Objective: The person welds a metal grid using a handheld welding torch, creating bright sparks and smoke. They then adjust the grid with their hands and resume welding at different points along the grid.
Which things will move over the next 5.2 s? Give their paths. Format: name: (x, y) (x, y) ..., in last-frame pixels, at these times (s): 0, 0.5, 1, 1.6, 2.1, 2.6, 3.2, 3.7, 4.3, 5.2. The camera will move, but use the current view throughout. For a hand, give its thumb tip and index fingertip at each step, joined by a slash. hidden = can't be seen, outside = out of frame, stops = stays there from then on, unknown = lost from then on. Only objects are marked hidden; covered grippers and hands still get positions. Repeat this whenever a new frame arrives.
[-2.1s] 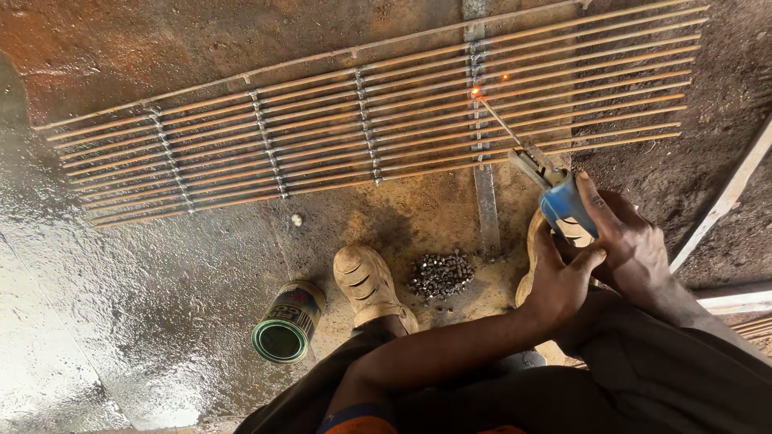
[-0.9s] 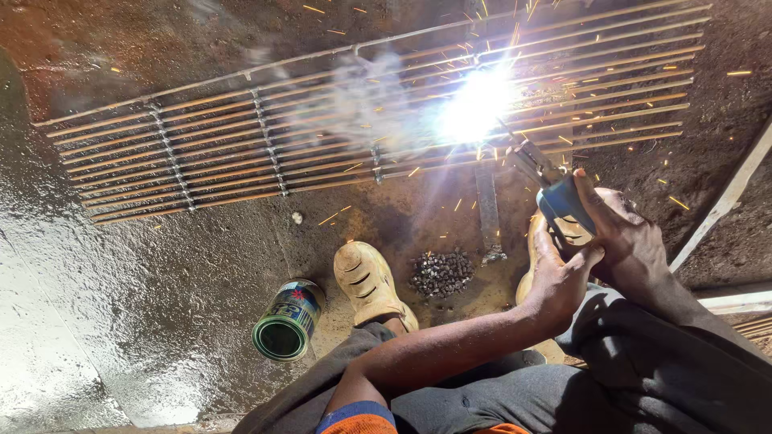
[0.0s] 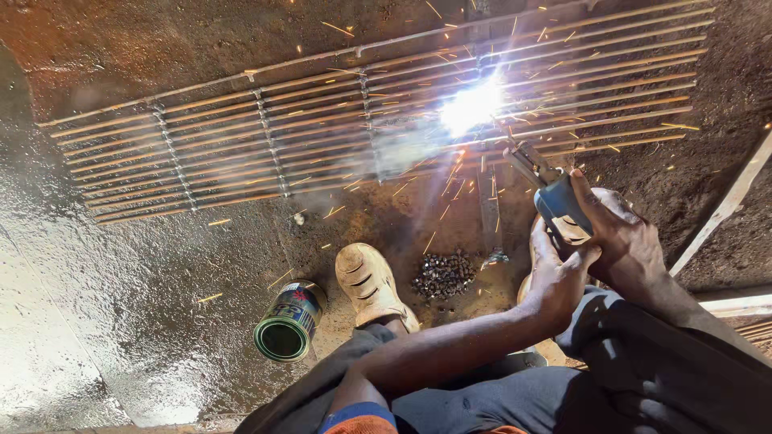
blue welding electrode holder with rod: (555, 197) (559, 204) (557, 204) (557, 202) (558, 200) (553, 202) (563, 212) (559, 211) stops
left hand: (597, 247)/(559, 205) (601, 251)/(565, 221) (599, 251)/(566, 225) (600, 250)/(554, 222) (596, 254)/(555, 218) (595, 250)/(553, 209) (605, 263)/(568, 237) (602, 258)/(573, 234) (600, 259)/(564, 229) (597, 261)/(557, 223)
right hand: (573, 247)/(586, 178) (592, 242)/(585, 187) (579, 252)/(585, 185) (575, 255)/(585, 179) (585, 248)/(580, 184) (578, 255)/(581, 183) (577, 276)/(587, 195) (580, 251)/(580, 191) (576, 266)/(587, 189) (576, 249)/(580, 189)

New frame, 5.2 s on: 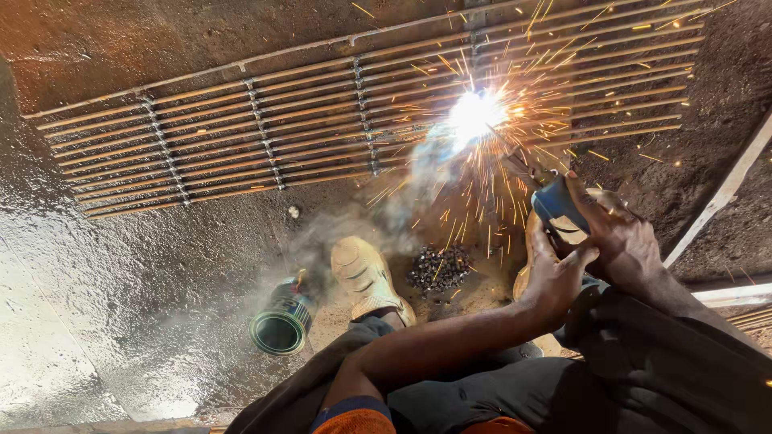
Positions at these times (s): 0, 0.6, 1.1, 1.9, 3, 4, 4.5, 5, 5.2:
left hand: (594, 248)/(554, 212) (603, 251)/(568, 222) (598, 247)/(569, 226) (598, 253)/(560, 225) (601, 263)/(552, 223) (600, 258)/(565, 234) stops
right hand: (572, 237)/(577, 177) (583, 249)/(584, 185) (570, 260)/(580, 186) (583, 256)/(582, 182) (575, 261)/(586, 185) (596, 249)/(579, 195) (581, 266)/(579, 185) (588, 254)/(575, 194) (585, 256)/(575, 192)

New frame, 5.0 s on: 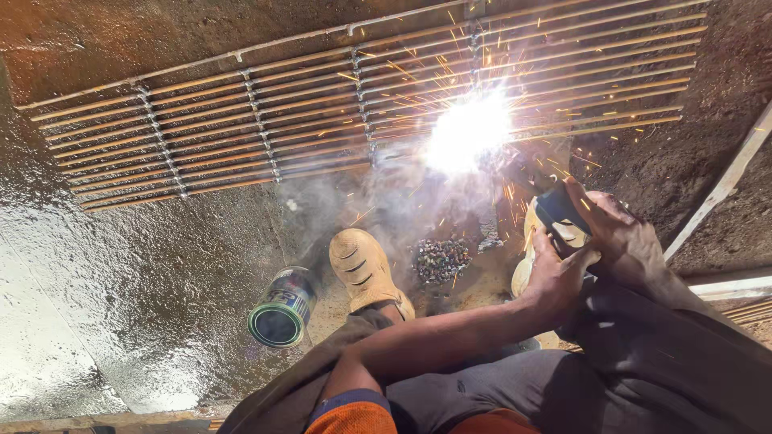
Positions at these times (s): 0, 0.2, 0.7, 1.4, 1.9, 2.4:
left hand: (598, 248)/(565, 223) (597, 252)/(563, 227) (604, 259)/(574, 239) (597, 255)/(564, 232) stops

